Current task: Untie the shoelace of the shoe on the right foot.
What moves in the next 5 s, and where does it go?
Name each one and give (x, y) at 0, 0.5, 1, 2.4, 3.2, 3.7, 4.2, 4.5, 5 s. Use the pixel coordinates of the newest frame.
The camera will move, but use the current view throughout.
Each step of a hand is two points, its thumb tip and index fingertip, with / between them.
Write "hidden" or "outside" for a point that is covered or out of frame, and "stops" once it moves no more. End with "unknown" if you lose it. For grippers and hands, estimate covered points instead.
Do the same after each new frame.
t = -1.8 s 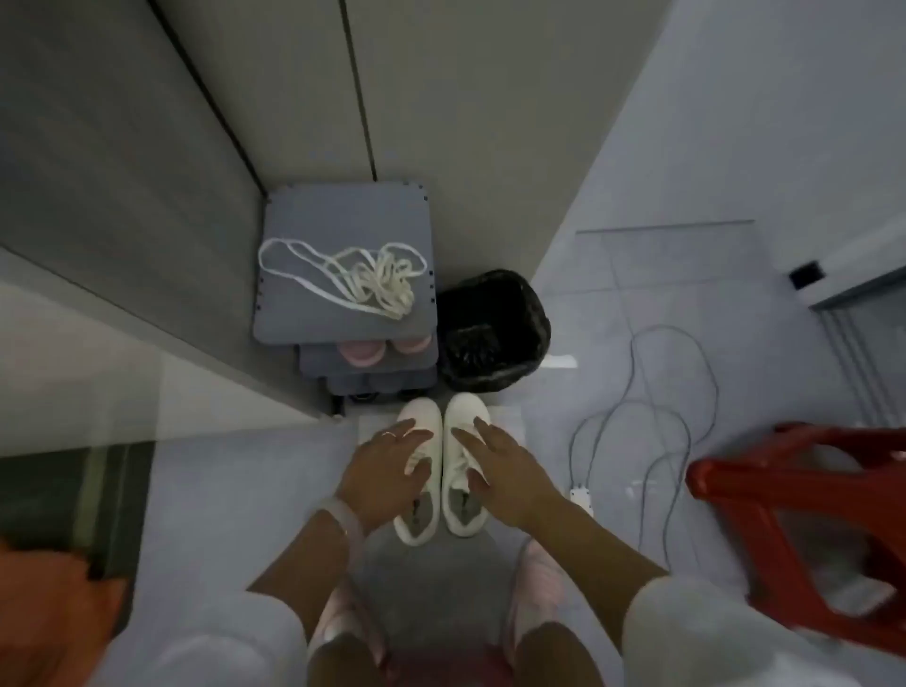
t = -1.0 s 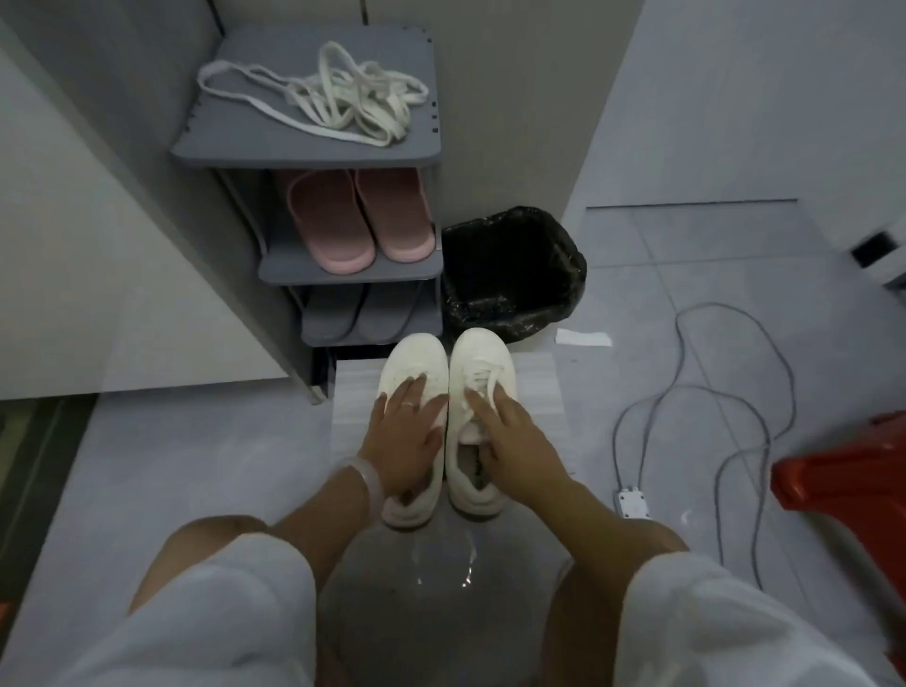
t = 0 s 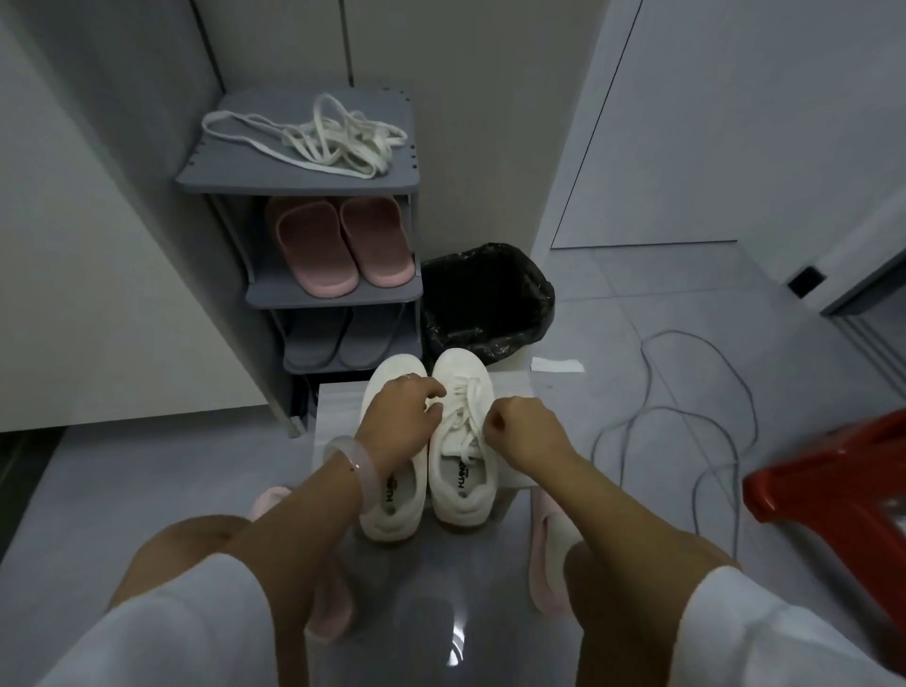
white shoelace: (460, 422) (471, 420) (478, 403) (466, 408) (468, 412) (464, 411) (464, 416) (464, 409) (458, 406)
left hand: (438, 399)/(444, 383) (450, 406)/(463, 392) (450, 419)/(462, 397) (442, 425)/(438, 424) (440, 389)/(442, 402) (421, 386)/(423, 386) (436, 396)/(434, 412) (439, 404)/(435, 401) (390, 385)/(400, 380)
right hand: (487, 420)/(488, 423) (500, 407)/(500, 409) (534, 342)/(523, 337) (512, 377)/(509, 378) (500, 407)/(501, 410) (509, 400)/(507, 406) (498, 412)/(498, 425) (497, 421)/(494, 419) (525, 411)/(519, 416)

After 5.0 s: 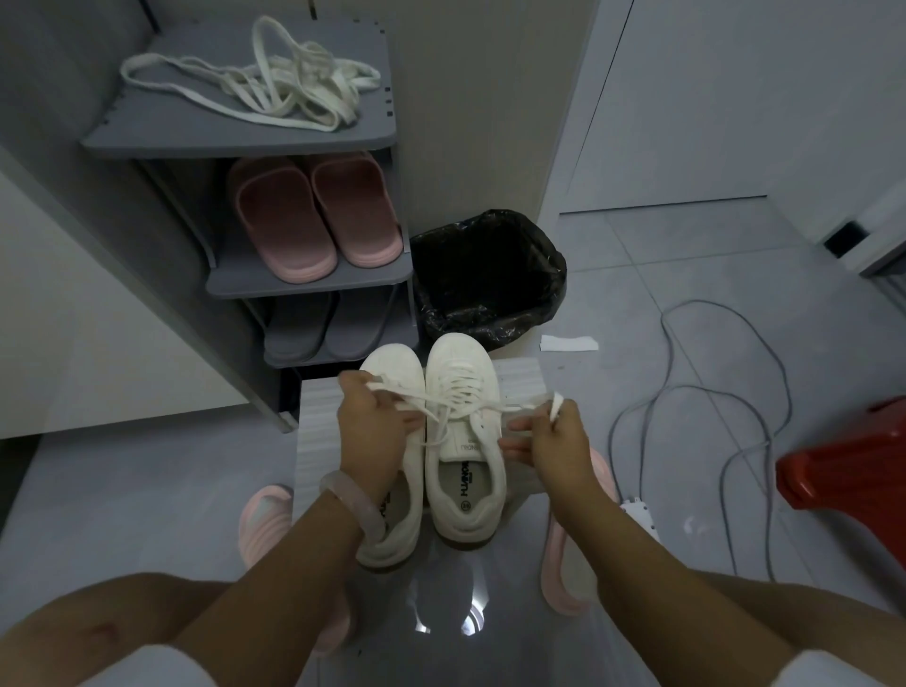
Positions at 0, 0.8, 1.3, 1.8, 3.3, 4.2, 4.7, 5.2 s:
left hand: (376, 386)/(387, 380) (424, 416)/(431, 397) (377, 391)/(374, 399) (434, 408)/(449, 386) (435, 387)/(429, 396) (445, 410)/(444, 422) (449, 415)/(441, 429) (448, 405)/(439, 396)
right hand: (536, 409)/(529, 416) (482, 433)/(486, 406) (498, 438)/(495, 436) (490, 418)/(470, 399) (492, 395)/(488, 391) (492, 422)/(486, 429) (489, 411)/(495, 422) (484, 412)/(496, 419)

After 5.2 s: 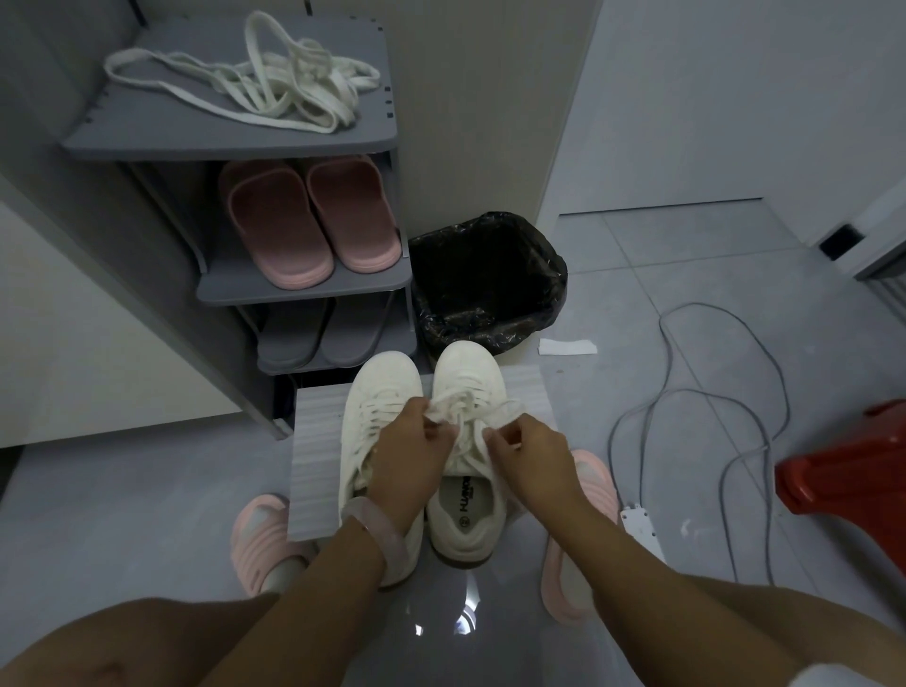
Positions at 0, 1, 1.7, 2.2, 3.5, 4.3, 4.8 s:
left hand: (450, 417)/(440, 406) (458, 421)/(453, 441) (418, 403)/(418, 410) (448, 407)/(449, 415) (448, 411)/(452, 410) (449, 392)/(449, 402) (457, 401)/(455, 411)
right hand: (486, 424)/(498, 430) (501, 415)/(505, 428) (533, 401)/(530, 421) (507, 418)/(510, 431) (500, 402)/(496, 404) (501, 397)/(497, 390) (495, 417)/(499, 424)

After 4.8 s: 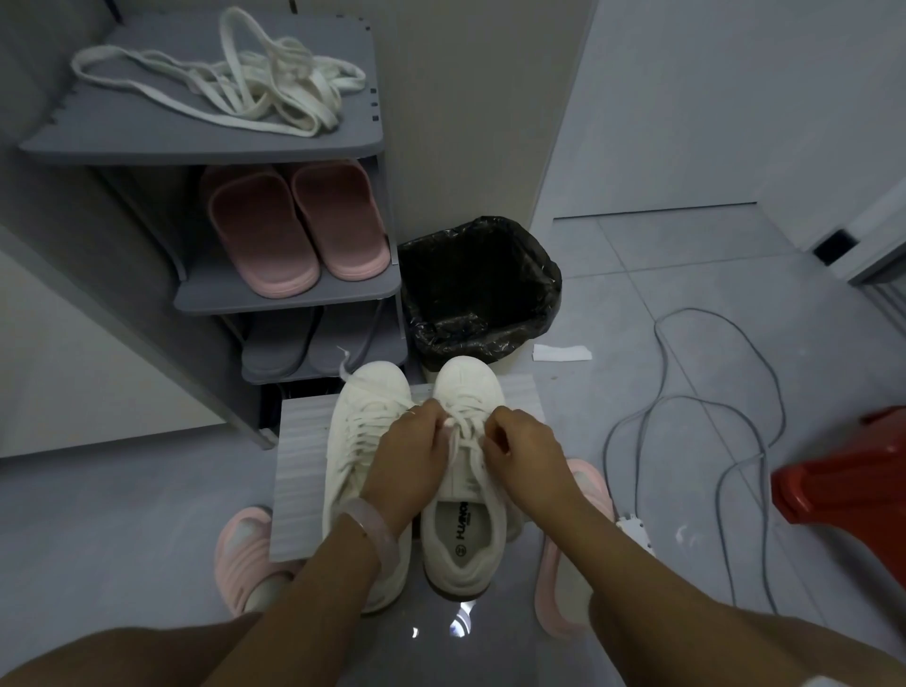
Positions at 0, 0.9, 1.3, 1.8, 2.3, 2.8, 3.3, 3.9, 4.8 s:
left hand: (447, 415)/(445, 426) (445, 420)/(443, 424) (390, 384)/(401, 395) (446, 418)/(447, 420) (443, 426)/(443, 434) (445, 426)/(445, 434) (417, 400)/(425, 402) (395, 392)/(400, 405) (311, 333)/(315, 335)
right hand: (487, 431)/(491, 438) (488, 431)/(491, 438) (517, 398)/(515, 407) (489, 424)/(487, 423) (490, 432)/(488, 438) (494, 426)/(497, 440) (515, 404)/(515, 420) (528, 412)/(522, 424) (625, 325)/(608, 327)

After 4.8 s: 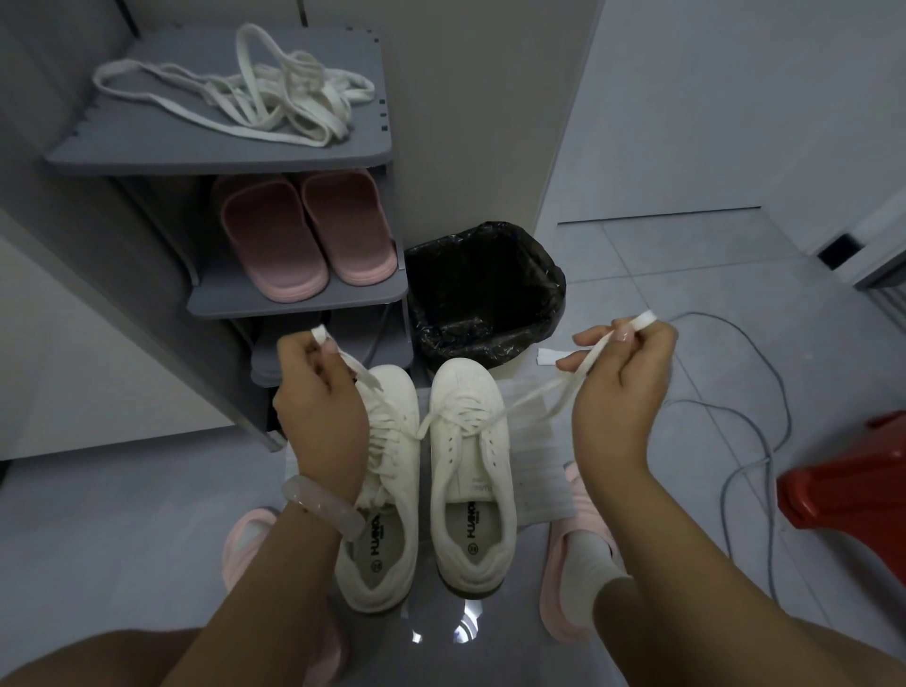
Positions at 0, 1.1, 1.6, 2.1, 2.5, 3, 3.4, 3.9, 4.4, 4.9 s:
left hand: (322, 337)/(326, 339) (443, 412)/(447, 411) (435, 408)/(437, 416) (443, 415)/(438, 428) (443, 421)/(435, 432) (448, 403)/(446, 414) (436, 411)/(431, 436) (451, 414)/(449, 413) (440, 406)/(430, 412) (427, 376)/(426, 380)
right hand: (628, 330)/(612, 332) (497, 419)/(486, 408) (490, 410)/(489, 408) (492, 417)/(493, 428) (493, 421)/(500, 430) (501, 407)/(506, 414) (495, 425)/(497, 426) (495, 422)/(493, 428) (496, 409)/(496, 408) (513, 383)/(515, 380)

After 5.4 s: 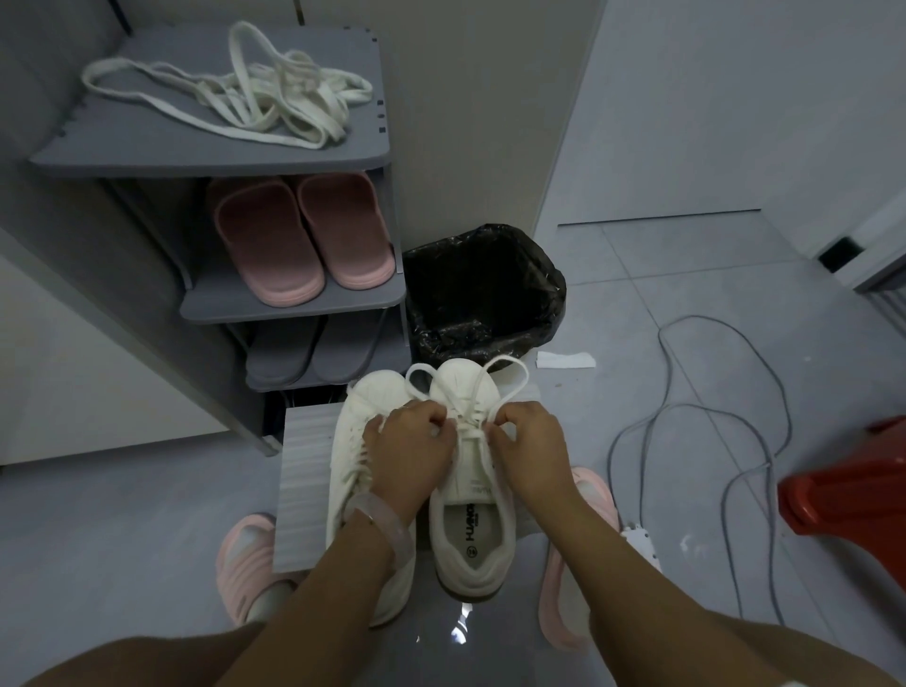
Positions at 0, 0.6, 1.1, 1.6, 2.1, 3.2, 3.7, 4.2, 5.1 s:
white shoelace: (469, 411) (472, 409) (462, 407) (466, 403) (470, 406) (450, 419) (427, 395) (425, 391) (453, 412)
left hand: (447, 408)/(446, 415) (427, 360)/(429, 369) (432, 413)/(436, 421) (339, 342)/(347, 340) (372, 415)/(355, 380) (449, 425)/(448, 433) (438, 416)/(443, 409) (451, 413)/(442, 406) (439, 403)/(437, 406)
right hand: (486, 422)/(489, 435) (526, 371)/(520, 380) (488, 424)/(492, 429) (536, 370)/(523, 382) (620, 290)/(603, 292) (490, 422)/(490, 417) (489, 513)/(483, 477) (475, 497)/(477, 471) (500, 413)/(491, 402)

